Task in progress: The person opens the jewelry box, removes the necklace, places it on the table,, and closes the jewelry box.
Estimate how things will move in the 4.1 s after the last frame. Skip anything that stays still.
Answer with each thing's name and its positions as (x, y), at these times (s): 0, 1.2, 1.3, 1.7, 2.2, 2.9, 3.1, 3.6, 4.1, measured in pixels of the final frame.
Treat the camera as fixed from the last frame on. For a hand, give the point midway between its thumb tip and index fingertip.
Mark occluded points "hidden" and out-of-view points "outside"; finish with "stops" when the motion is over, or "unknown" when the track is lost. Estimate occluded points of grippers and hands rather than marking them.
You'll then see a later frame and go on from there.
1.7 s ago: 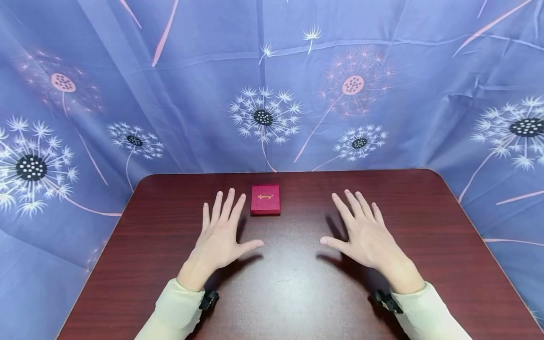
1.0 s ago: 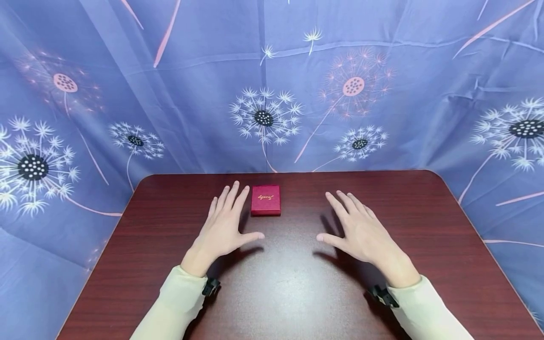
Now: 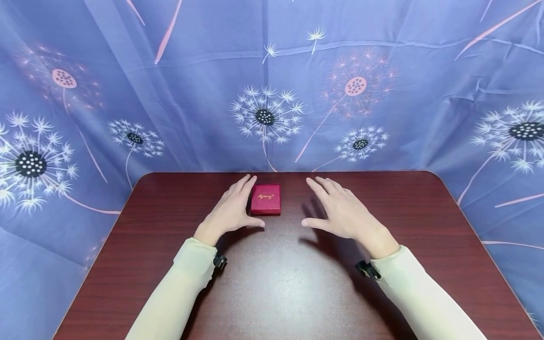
red jewelry box lid with gold lettering: (266, 197) (269, 198) (270, 200) (280, 204) (291, 213) (297, 221) stops
left hand: (263, 200) (265, 201) (267, 201) (275, 205) (286, 215) (292, 224) stops
right hand: (308, 201) (304, 203) (304, 203) (303, 207) (302, 214) (307, 223) stops

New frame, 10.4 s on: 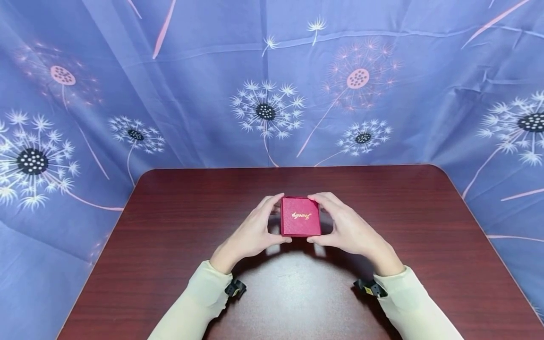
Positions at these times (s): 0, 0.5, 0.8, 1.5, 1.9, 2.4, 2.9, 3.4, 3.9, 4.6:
red jewelry box lid with gold lettering: (301, 216) (304, 216) (308, 216) (345, 211) (374, 217) (390, 227) (393, 229) (395, 232) (390, 233) (390, 233)
red jewelry box base: hidden (283, 217) (284, 217) (295, 218) (296, 220) (296, 222) (296, 223) stops
black foam insert: hidden hidden (285, 217) (295, 218) (296, 219) (296, 221) (296, 222) stops
right hand: (310, 220) (312, 221) (318, 218) (356, 212) (384, 219) (399, 230) (400, 233) (402, 235) (399, 236) (396, 236)

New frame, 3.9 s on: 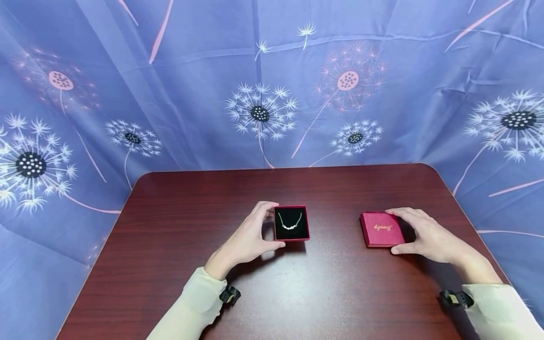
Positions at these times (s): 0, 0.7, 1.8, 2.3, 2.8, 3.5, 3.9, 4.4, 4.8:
red jewelry box base: (292, 224) (291, 226) (287, 242) stops
black foam insert: (292, 223) (291, 225) (288, 240) stops
thin chain necklace: (291, 228) (291, 229) (287, 244) stops
left hand: (284, 224) (284, 226) (282, 244) stops
right hand: (391, 232) (389, 233) (336, 230) (320, 233) (309, 235) (300, 233) stops

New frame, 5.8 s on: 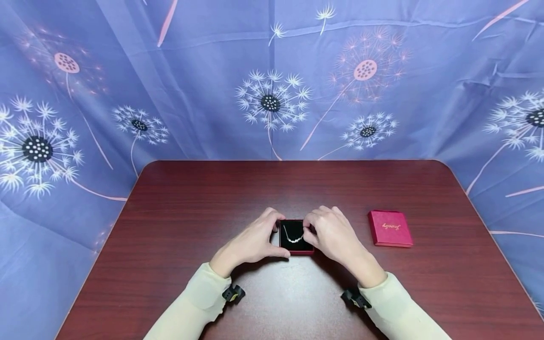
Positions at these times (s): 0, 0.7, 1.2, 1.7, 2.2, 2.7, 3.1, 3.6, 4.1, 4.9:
black foam insert: (294, 236) (295, 235) (295, 236) (296, 236) (296, 235) (296, 234) (297, 230) (298, 225) stops
thin chain necklace: (295, 240) (295, 240) (295, 241) (295, 244) (296, 243) (295, 240) (297, 236) (298, 232) stops
left hand: (291, 236) (290, 236) (291, 236) (290, 236) (290, 236) (291, 235) (291, 236) (290, 234) (289, 227) (291, 224)
right hand: (309, 230) (307, 226) (305, 226) (306, 225) (307, 226) (309, 224) (310, 219) (311, 215) (314, 210) (313, 210)

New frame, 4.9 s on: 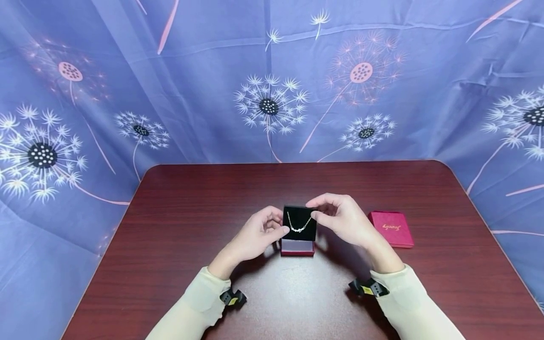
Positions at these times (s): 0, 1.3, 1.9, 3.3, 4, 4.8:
thin chain necklace: (298, 230) (296, 227) (295, 227) (293, 206) (289, 198) (283, 196)
right hand: (312, 212) (304, 226) (301, 230) (300, 207) (294, 198) (288, 194)

